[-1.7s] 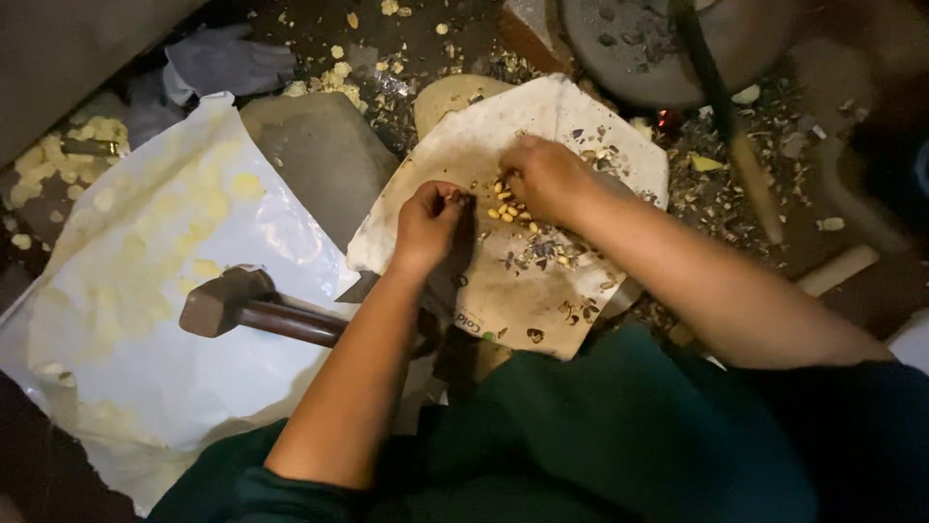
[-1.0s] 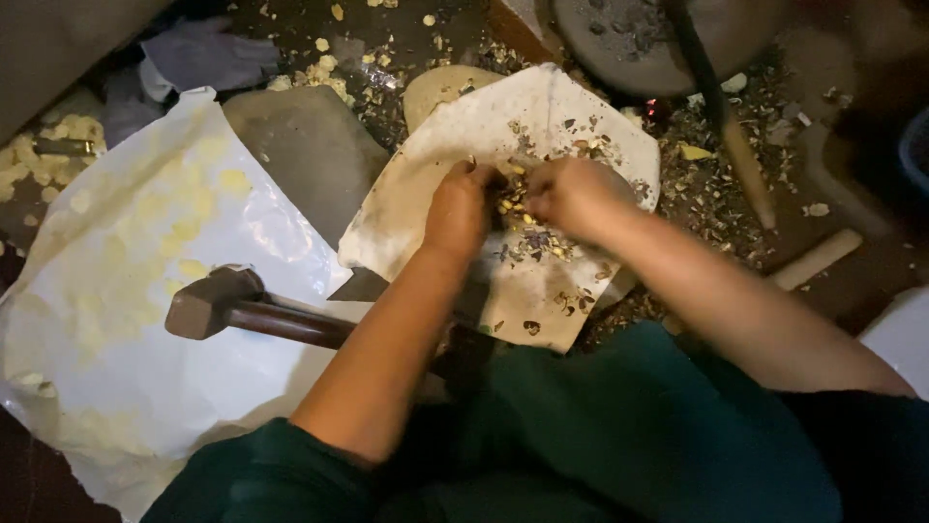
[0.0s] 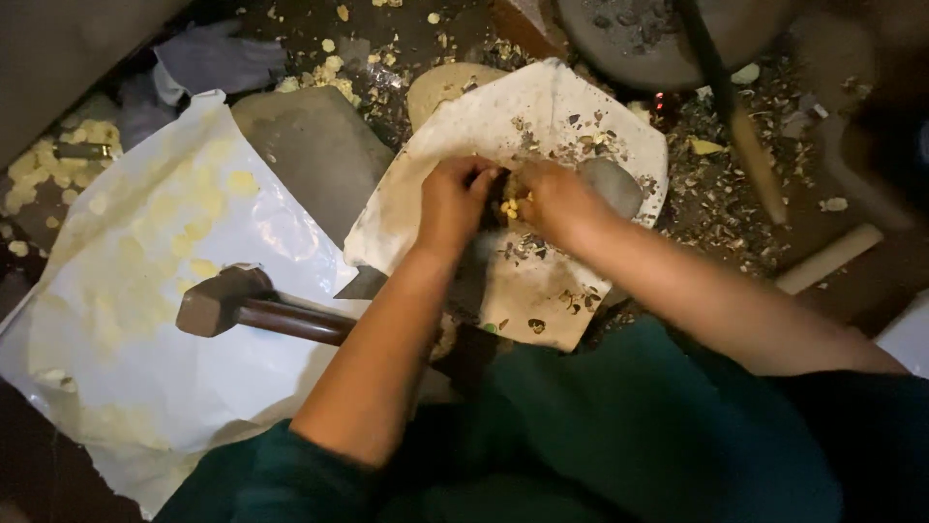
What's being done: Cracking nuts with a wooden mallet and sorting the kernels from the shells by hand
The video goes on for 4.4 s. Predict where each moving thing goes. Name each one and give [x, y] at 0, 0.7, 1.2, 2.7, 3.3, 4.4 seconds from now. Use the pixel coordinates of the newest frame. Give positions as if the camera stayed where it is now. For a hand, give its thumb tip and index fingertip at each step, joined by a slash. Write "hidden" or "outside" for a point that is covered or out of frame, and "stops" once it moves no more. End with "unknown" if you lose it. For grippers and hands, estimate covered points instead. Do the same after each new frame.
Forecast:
brown square-headed mallet: [247, 307] [247, 307] [247, 307] [247, 307] [247, 307] [178, 150]
handful of yellow nut kernels: [509, 208] [509, 208] [508, 212] [484, 227] [63, 277] hidden
left hand: [492, 174]/[491, 169] [457, 174]/[465, 174] [492, 208]/[495, 198] [475, 198]/[492, 202] [66, 210]/[106, 193] [247, 213]/[239, 204]
right hand: [525, 210]/[528, 199] [519, 181]/[512, 187] [518, 226]/[502, 199] [505, 236]/[487, 205] [445, 240]/[444, 224] [225, 194]/[256, 199]

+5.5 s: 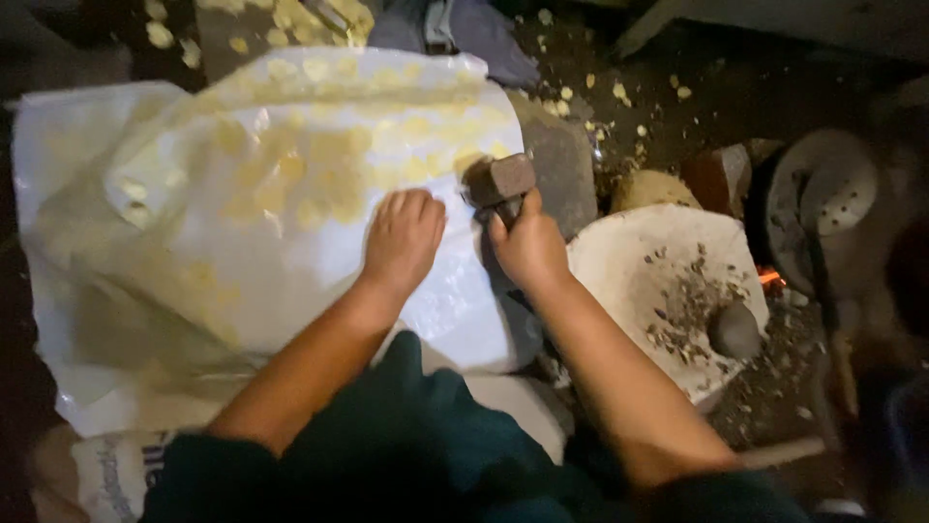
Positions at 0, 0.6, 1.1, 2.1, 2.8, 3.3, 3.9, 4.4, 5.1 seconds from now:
brown square-headed mallet: [502, 186] [498, 178] [477, 187] [490, 144] [453, 177] [496, 149] [443, 215] [442, 190] [453, 157]
left hand: [447, 220]/[444, 213] [433, 214]/[433, 210] [427, 210]/[425, 202] [405, 228]/[396, 214] [362, 231]/[359, 222] [408, 224]/[400, 215] [379, 229]/[368, 222] [347, 242]/[341, 232] [381, 231]/[371, 227]
right hand: [498, 225]/[531, 207] [498, 210]/[523, 201] [489, 215]/[517, 203] [477, 190]/[503, 185] [441, 224]/[475, 209] [488, 218]/[503, 208] [440, 252]/[467, 233] [442, 233]/[470, 220] [443, 229]/[437, 207]

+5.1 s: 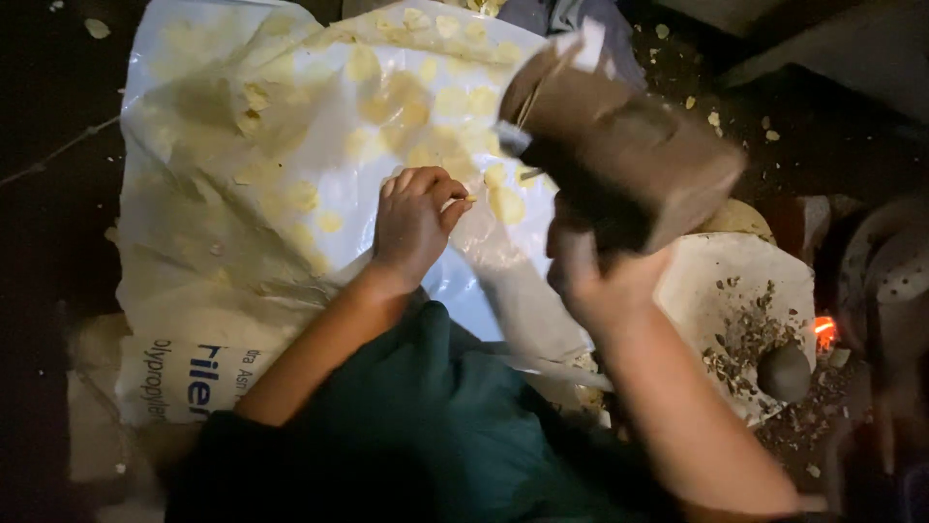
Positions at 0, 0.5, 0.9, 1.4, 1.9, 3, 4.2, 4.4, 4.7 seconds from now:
brown square-headed mallet: [617, 157] [500, 211] [549, 157] [501, 183] [470, 203] [532, 147] [577, 285] stops
left hand: [470, 210]/[463, 203] [431, 204]/[423, 182] [424, 204]/[425, 189] [434, 203]/[427, 195] [413, 197]/[413, 189] [434, 203]/[419, 201] [437, 218]/[411, 227] [441, 217]/[407, 229] [383, 128]/[408, 166]
right hand: [568, 222]/[572, 200] [495, 247]/[526, 229] [523, 205]/[555, 195] [493, 225]/[517, 205] [474, 237]/[500, 217] [502, 220]/[514, 196] [570, 318]/[593, 321] stops

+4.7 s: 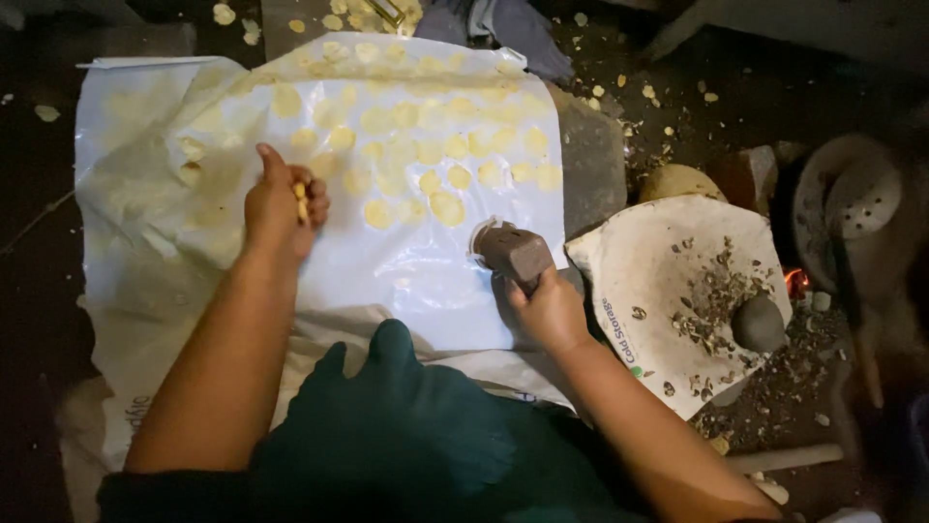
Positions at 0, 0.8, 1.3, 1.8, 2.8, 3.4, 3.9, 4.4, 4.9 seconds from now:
brown square-headed mallet: [512, 256] [533, 272] [672, 199] [599, 183] [528, 206] [525, 190] [498, 205] [540, 168] [520, 252]
left hand: [276, 155]/[311, 185] [471, 170]/[473, 170] [522, 209]/[536, 173] [426, 171]/[429, 160] [446, 190]/[442, 176] [471, 210]/[473, 205] [445, 187]/[452, 180] [437, 162]/[427, 147] [429, 160]/[430, 160]
right hand: [509, 289]/[539, 286] [526, 298]/[552, 301] [616, 244]/[648, 227] [571, 224]/[603, 228] [524, 240]/[552, 229] [521, 226]/[547, 217] [507, 244]/[532, 232] [519, 215]/[546, 207] [521, 290]/[545, 289]

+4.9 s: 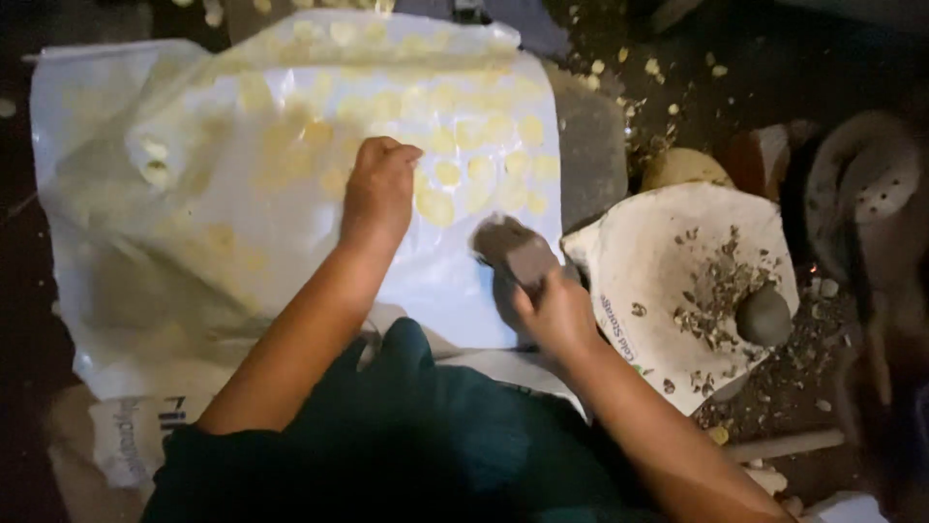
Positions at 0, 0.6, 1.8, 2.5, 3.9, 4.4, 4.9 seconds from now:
brown square-headed mallet: [518, 256] [544, 233] [511, 215] [503, 219] [525, 206] stops
round grey stone: [764, 317] [764, 317] [764, 317] [764, 317] [764, 317] [764, 317] [772, 352]
left hand: [418, 165]/[419, 165] [468, 218]/[478, 193] [431, 189]/[402, 133] [430, 224]/[404, 157] [439, 320]/[432, 252] [374, 301]/[407, 260] [628, 259]/[658, 228]
right hand: [519, 297]/[544, 295] [531, 273]/[540, 275] [508, 255]/[538, 252] [499, 256]/[525, 252] [656, 266]/[676, 241] [682, 325]/[701, 288] [765, 374]/[799, 346]

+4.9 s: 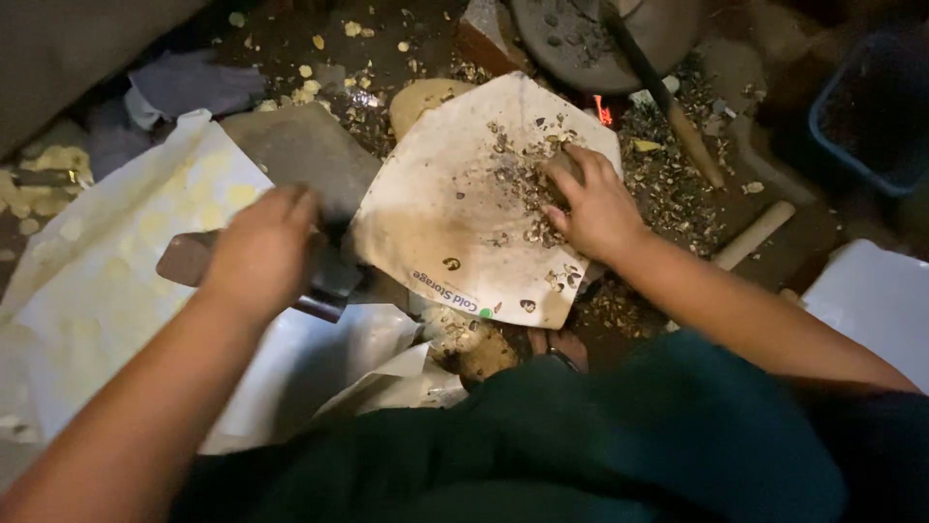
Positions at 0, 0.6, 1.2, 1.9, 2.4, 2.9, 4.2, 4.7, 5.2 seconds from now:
white Cold Storage bag: [486, 203] [489, 192] [512, 178] [599, 98] [473, 186] stops
round grey stone: [566, 177] hidden hidden hidden hidden [646, 222] stops
perforated ladle with wooden handle: [653, 80] [653, 80] [653, 80] [653, 80] [653, 80] [622, 57] [665, 45] [677, 38] [640, 81]
left hand: [309, 239]/[311, 195] [389, 221]/[357, 208] [446, 101]/[440, 100] outside [326, 152]/[304, 128] [535, 254]/[528, 203] [526, 250]/[526, 206] stops
right hand: [548, 211]/[546, 168] [609, 231]/[623, 202] [624, 267]/[606, 251] [754, 218]/[741, 198] [638, 257]/[605, 238] [652, 126]/[657, 128] [706, 120]/[707, 104] [704, 130]/[707, 86] [701, 125]/[689, 123]

